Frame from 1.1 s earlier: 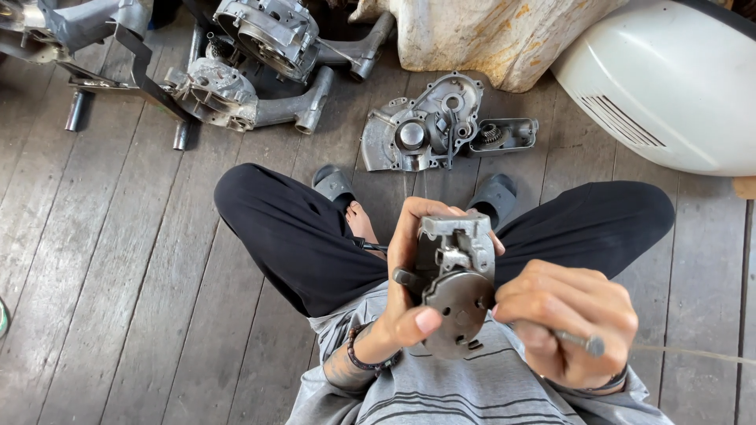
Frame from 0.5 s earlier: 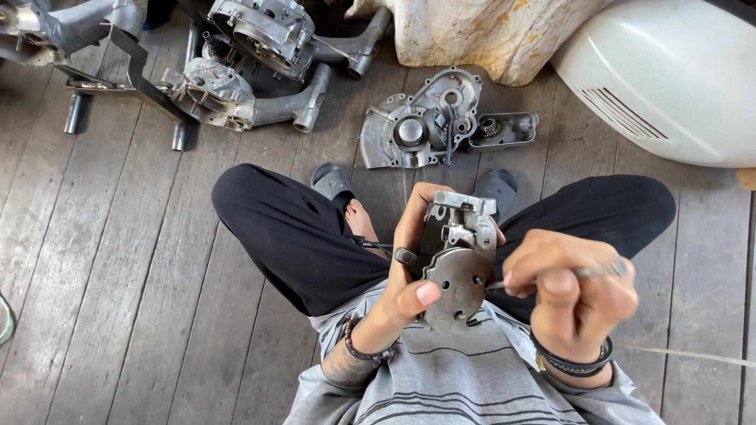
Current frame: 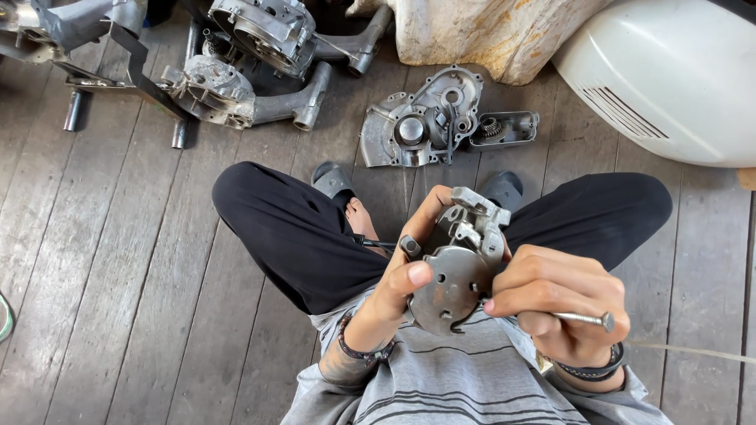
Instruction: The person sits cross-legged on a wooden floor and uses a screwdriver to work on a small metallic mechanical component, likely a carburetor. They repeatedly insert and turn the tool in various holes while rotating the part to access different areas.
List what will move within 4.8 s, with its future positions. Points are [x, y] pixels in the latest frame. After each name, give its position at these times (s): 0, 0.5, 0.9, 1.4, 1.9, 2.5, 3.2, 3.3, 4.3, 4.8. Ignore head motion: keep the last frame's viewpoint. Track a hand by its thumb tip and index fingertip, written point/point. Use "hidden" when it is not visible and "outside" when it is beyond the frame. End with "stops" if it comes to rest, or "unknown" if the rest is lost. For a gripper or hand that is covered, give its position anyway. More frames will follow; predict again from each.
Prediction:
metal housing with round plate: [458, 262] [467, 261] [449, 251] [455, 203] [454, 176] [507, 186] [444, 166] [424, 163] [354, 175] [360, 170]
long steel nail: [550, 314] [548, 274] [544, 297] [531, 198] [531, 193] [554, 209] [553, 193] [553, 193] [458, 157] [442, 195]
left hand: [428, 267]/[475, 211] [450, 276]/[472, 213] [450, 277]/[438, 197] [450, 216]/[451, 158] [466, 214]/[454, 124] [517, 218]/[518, 150] [461, 217]/[446, 123] [440, 210]/[418, 120] [321, 180]/[342, 115] [328, 172]/[351, 118]
right hand: [531, 311]/[491, 309] [543, 272]/[512, 289] [535, 293]/[493, 285] [523, 183]/[493, 226] [526, 180]/[483, 202] [525, 207]/[542, 210] [585, 189]/[548, 198] [587, 189]/[549, 197] [461, 152]/[464, 149] [441, 190]/[439, 190]

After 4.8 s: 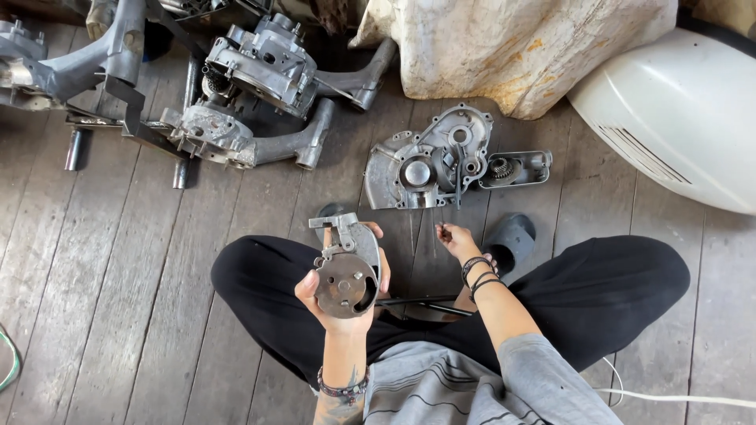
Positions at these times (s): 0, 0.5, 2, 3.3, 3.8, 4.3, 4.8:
metal housing with round plate: [347, 268] [351, 256] [345, 263] [353, 265] [362, 248] [371, 289] [401, 386]
long steel nail: [444, 229] [442, 223] [428, 221] [434, 225] [447, 243] [472, 279] [546, 384]
left hand: [312, 275]/[339, 207] [320, 263]/[348, 202] [311, 270]/[346, 211] [320, 270]/[357, 217] [325, 249]/[346, 201] [328, 289]/[391, 249] [357, 390]/[419, 313]
right hand: [443, 224]/[441, 223] [443, 230]/[440, 223] [426, 224]/[429, 221] [432, 229]/[434, 224] [455, 221]/[445, 220] [416, 349]/[393, 316] [557, 407]/[565, 371]

